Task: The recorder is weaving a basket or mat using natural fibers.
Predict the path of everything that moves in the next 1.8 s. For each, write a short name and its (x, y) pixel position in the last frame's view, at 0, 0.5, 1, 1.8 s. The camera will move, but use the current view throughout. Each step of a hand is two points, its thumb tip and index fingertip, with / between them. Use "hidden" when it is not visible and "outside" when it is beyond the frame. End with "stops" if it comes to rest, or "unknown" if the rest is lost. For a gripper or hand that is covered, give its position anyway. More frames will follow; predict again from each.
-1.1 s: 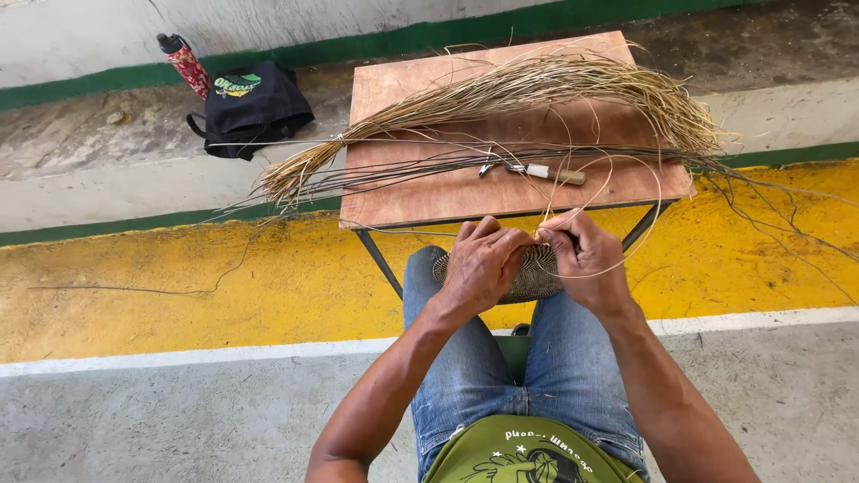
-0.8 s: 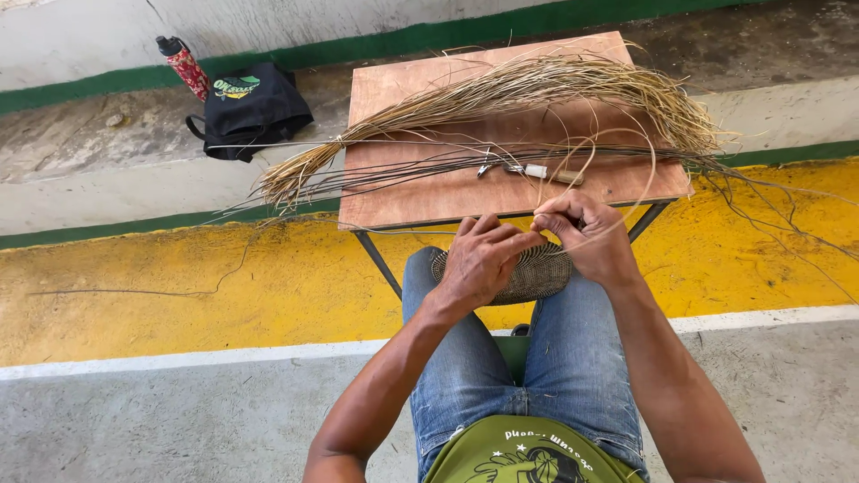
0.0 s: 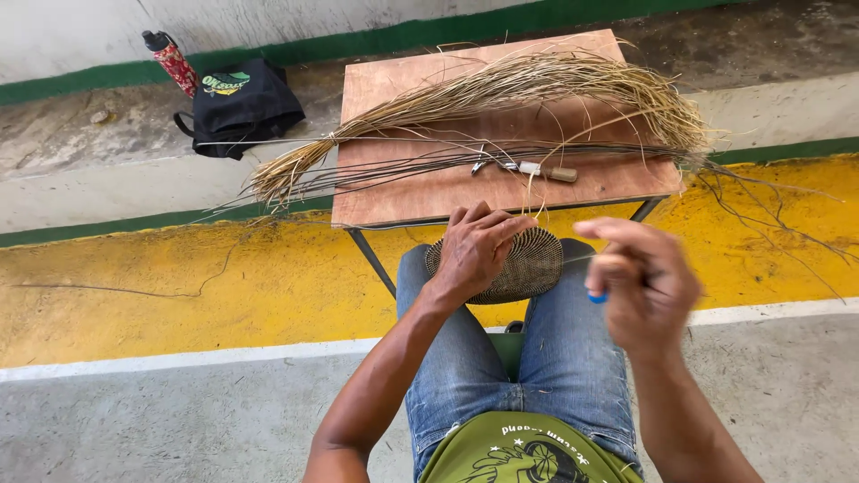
round woven basket: (517, 266) (503, 277) (517, 268) (515, 267)
thin pale fiber strand: (553, 168) (547, 151) (638, 271) (553, 161)
blue-handled awl: (597, 294) (631, 299) (669, 305) hidden
right hand: (624, 252)/(623, 246) (515, 256)/(514, 244) (749, 277)/(739, 282) (541, 229)/(540, 223)

